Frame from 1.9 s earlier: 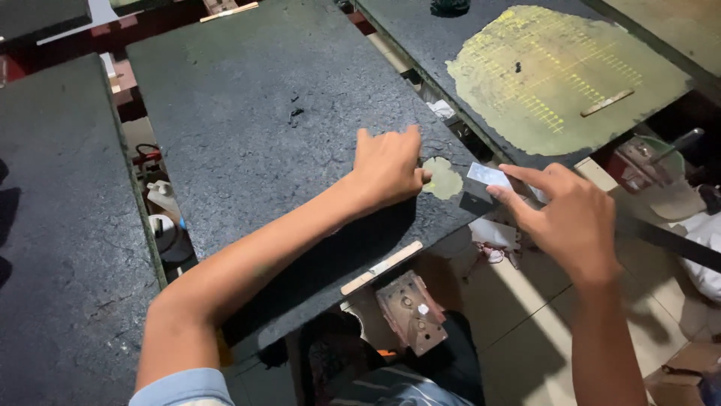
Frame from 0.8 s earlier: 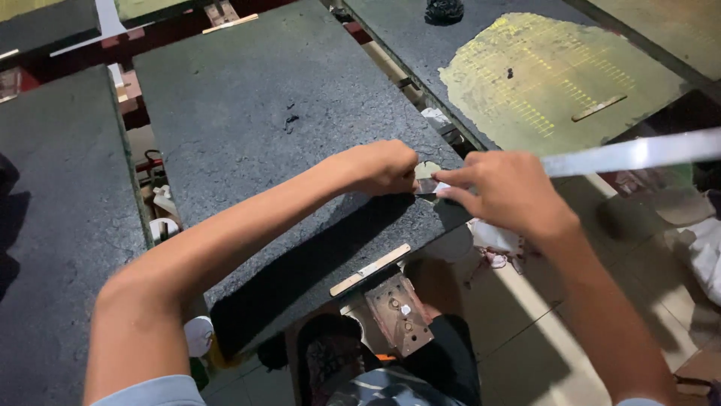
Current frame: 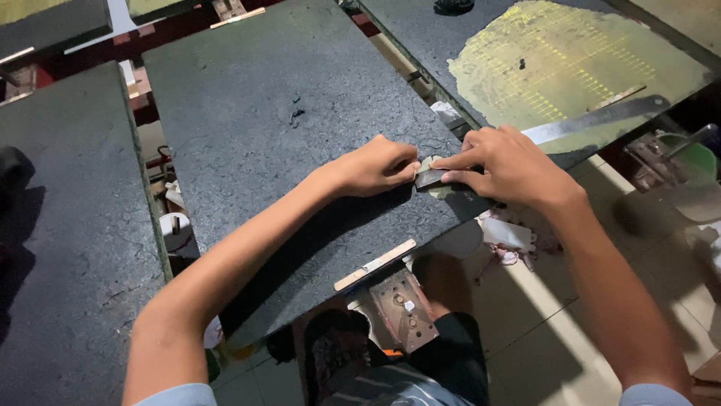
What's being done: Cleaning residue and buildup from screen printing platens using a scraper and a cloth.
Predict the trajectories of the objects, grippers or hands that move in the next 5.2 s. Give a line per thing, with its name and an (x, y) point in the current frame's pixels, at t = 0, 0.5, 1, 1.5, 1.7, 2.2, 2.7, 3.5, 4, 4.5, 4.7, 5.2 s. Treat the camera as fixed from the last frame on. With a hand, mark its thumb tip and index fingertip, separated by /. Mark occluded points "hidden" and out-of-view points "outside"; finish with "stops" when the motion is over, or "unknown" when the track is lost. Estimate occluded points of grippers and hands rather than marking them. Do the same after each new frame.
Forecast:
long steel ruler used as a scraper: (544, 133) (547, 136) (539, 132) (607, 179) (614, 189) (579, 174) (565, 152) (557, 143) (570, 157) (580, 175) (590, 197) (583, 203)
left hand: (417, 165)/(407, 173) (423, 166)/(404, 172) (422, 160)/(403, 175) (437, 177)/(387, 160) (431, 176)/(408, 160) (420, 171)/(412, 171) (417, 167)/(398, 168) (419, 161)/(401, 166) stops
right hand: (446, 180)/(436, 170) (451, 182)/(440, 172) (452, 174)/(437, 163) (512, 186)/(494, 160) (513, 190)/(496, 165) (472, 188)/(460, 170) (454, 183)/(448, 168) (444, 174)/(440, 165) (453, 170)/(446, 161) (452, 172)/(448, 165) (446, 185)/(447, 175) (430, 182)/(440, 175)

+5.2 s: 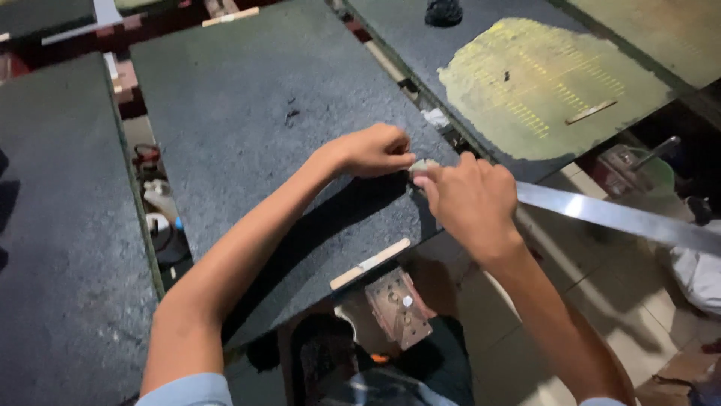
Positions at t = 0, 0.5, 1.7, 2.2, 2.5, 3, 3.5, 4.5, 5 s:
long steel ruler used as a scraper: (567, 204) (560, 229) (552, 223) (531, 213) (508, 227) (520, 224) (499, 212) stops
left hand: (415, 162)/(392, 165) (406, 129)/(393, 145) (373, 95)/(352, 121) (364, 108)/(368, 88) (363, 83)/(359, 85) (361, 88)/(360, 87) (381, 99)/(355, 98) (377, 95)/(352, 106) (378, 97)/(353, 109)
right hand: (424, 183)/(434, 176) (422, 178)/(437, 172) (429, 184)/(427, 174) (413, 164)/(418, 156) (412, 175)/(415, 163) (427, 170)/(426, 163) (421, 171)/(417, 162) stops

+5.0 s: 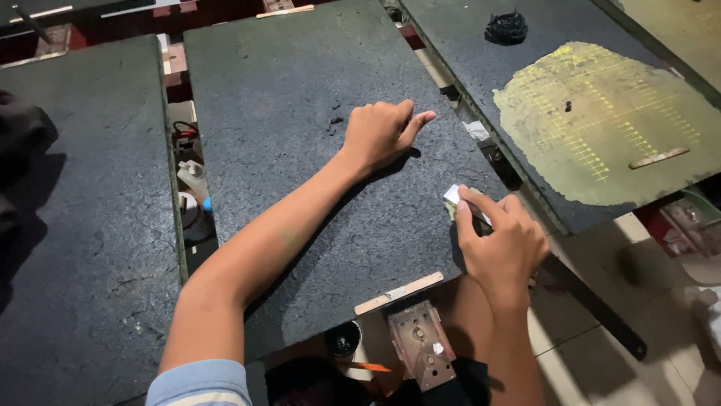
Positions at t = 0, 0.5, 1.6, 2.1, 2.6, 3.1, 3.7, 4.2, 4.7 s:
long steel ruler used as a scraper: (548, 262) (548, 262) (566, 264) (573, 283) (611, 288) (608, 268) (619, 196) (617, 208) (606, 233)
left hand: (430, 119)/(401, 127) (431, 119)/(400, 129) (414, 143)/(416, 133) (439, 178)/(430, 153) (457, 156)/(464, 150) (450, 198)/(440, 194) (447, 190)/(442, 175) (453, 195)/(445, 189) (447, 191)/(434, 192)
right hand: (464, 204)/(465, 194) (465, 202)/(468, 198) (466, 208)/(468, 199) (461, 200)/(471, 195) (493, 210)/(500, 201) (491, 213)/(494, 207) (481, 213)/(479, 200) (483, 216)/(479, 198) (474, 209)/(468, 195)

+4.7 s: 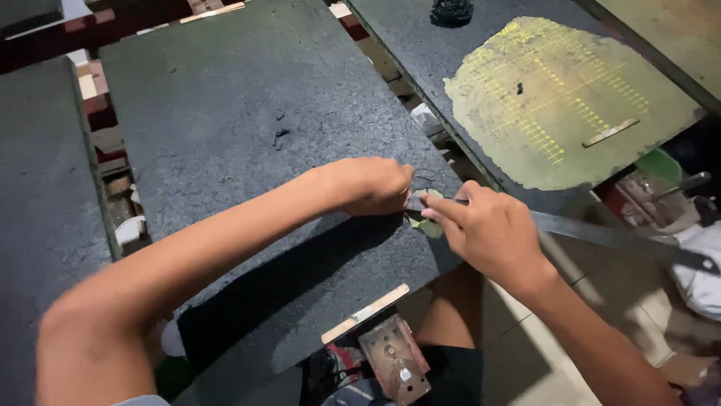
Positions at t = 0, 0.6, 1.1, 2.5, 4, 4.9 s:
long steel ruler used as a scraper: (560, 227) (574, 272) (566, 270) (492, 295) (461, 302) (460, 311)
left hand: (404, 196)/(393, 196) (418, 199)/(407, 187) (404, 176)/(410, 165) (392, 160)/(394, 150) (395, 161)/(394, 152) (398, 164)/(393, 157)
right hand: (432, 213)/(424, 199) (455, 232)/(451, 223) (452, 230)/(426, 202) (427, 208)/(416, 196) (422, 212)/(410, 197) (425, 207)/(417, 193)

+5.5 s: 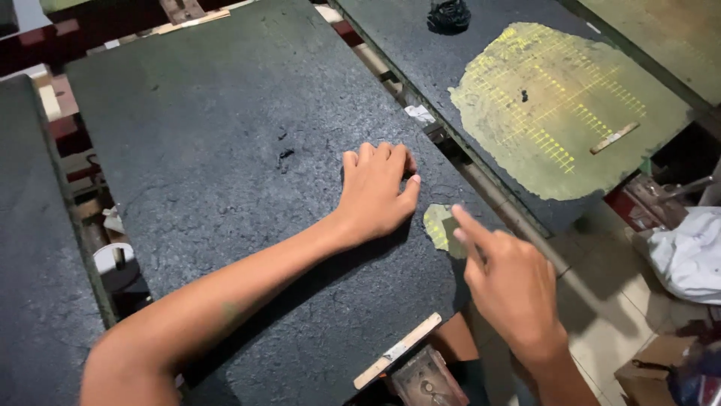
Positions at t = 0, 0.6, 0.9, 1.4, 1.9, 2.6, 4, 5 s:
long steel ruler used as a scraper: (513, 350) (509, 347) (507, 346) (500, 355) (508, 351) hidden hidden (529, 331)
left hand: (415, 182)/(408, 175) (419, 187)/(408, 176) (417, 185)/(407, 177) (419, 189)/(407, 178) (419, 186)/(408, 177) (420, 188)/(408, 177) (419, 183)/(409, 172) (409, 170)/(402, 156)
right hand: (464, 239)/(455, 214) (447, 224)/(441, 201) (461, 228)/(456, 199) (461, 235)/(448, 213) (475, 221)/(467, 194) (454, 227)/(441, 207) (451, 232)/(437, 208) (457, 230)/(442, 204)

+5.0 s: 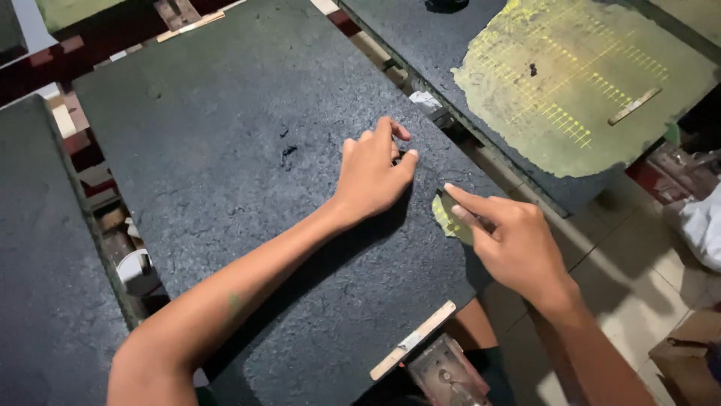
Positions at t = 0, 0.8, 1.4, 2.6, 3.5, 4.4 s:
long steel ruler used as a scraper: (546, 316) (593, 248) (606, 235) (583, 259) (572, 138) (578, 174)
left hand: (412, 158)/(405, 144) (439, 194)/(426, 184) (429, 175)/(427, 182) (429, 198)/(430, 189) (430, 206)/(433, 198) (409, 203)/(409, 180)
right hand: (465, 216)/(448, 191) (498, 224)/(473, 201) (483, 221)/(440, 201) (459, 219)/(443, 203) (446, 203)/(462, 198) (472, 168)/(490, 187)

